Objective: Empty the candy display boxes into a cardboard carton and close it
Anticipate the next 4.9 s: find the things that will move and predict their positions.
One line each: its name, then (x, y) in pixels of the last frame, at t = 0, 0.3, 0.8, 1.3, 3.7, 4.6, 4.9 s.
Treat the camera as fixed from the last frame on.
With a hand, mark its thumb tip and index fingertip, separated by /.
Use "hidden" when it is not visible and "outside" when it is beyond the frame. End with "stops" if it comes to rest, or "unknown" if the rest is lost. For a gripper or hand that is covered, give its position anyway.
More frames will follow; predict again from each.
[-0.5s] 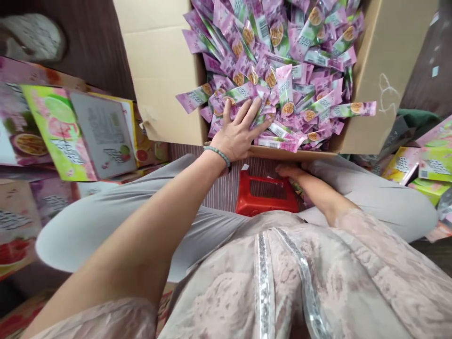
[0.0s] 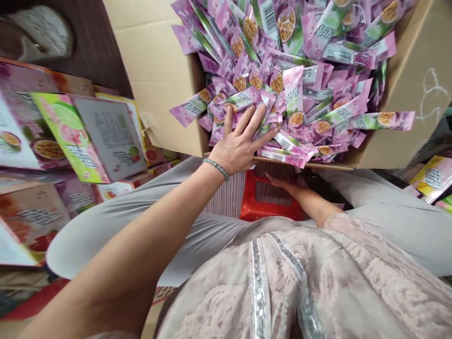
green lime candy display box: (90, 137) (90, 137) (90, 137) (90, 137) (90, 137) (97, 124) outside

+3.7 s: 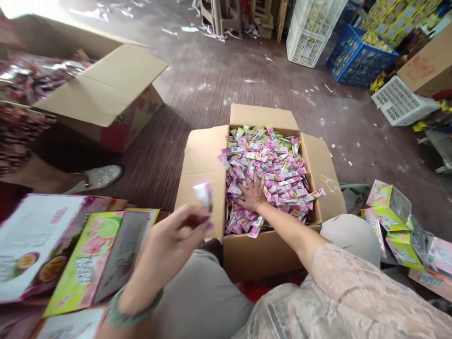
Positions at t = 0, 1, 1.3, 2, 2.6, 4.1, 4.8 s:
green lime candy display box: (102, 259) (118, 240) (108, 219) (263, 211) (273, 218) (258, 185) (270, 163)
left hand: (202, 223)/(201, 221) (127, 265)/(82, 272) (114, 246)/(59, 254) (256, 210)/(246, 212) (263, 214)/(256, 221) (235, 155)/(252, 164) (287, 180)/(259, 155)
right hand: (235, 200)/(236, 184) (277, 189)/(274, 185) (270, 202)/(260, 191) (269, 217)/(263, 208) (266, 232)/(274, 217) (293, 148)/(296, 163) (290, 161)/(289, 165)

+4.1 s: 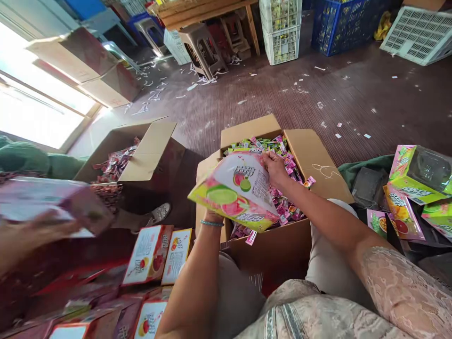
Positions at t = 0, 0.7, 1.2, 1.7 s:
green lime candy display box: (237, 191) (257, 167) (248, 143) (248, 145)
left hand: (209, 174)/(229, 176) (268, 179)/(242, 164) (251, 164)/(239, 145) (248, 166)/(236, 148)
right hand: (257, 150)/(266, 162) (280, 159)/(279, 163) (268, 161)/(269, 164) (270, 153)/(268, 163)

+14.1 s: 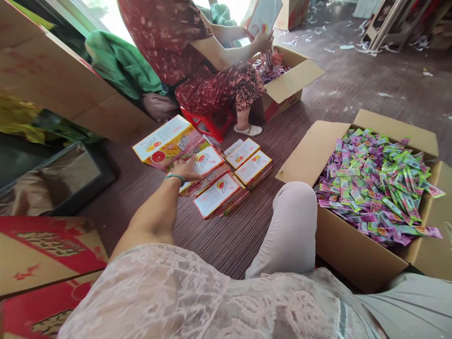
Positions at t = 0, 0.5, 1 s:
red pomegranate candy display box: (201, 168) (238, 150) (342, 202)
left hand: (210, 179)/(193, 158) (241, 151)/(238, 134) (349, 202)/(343, 185)

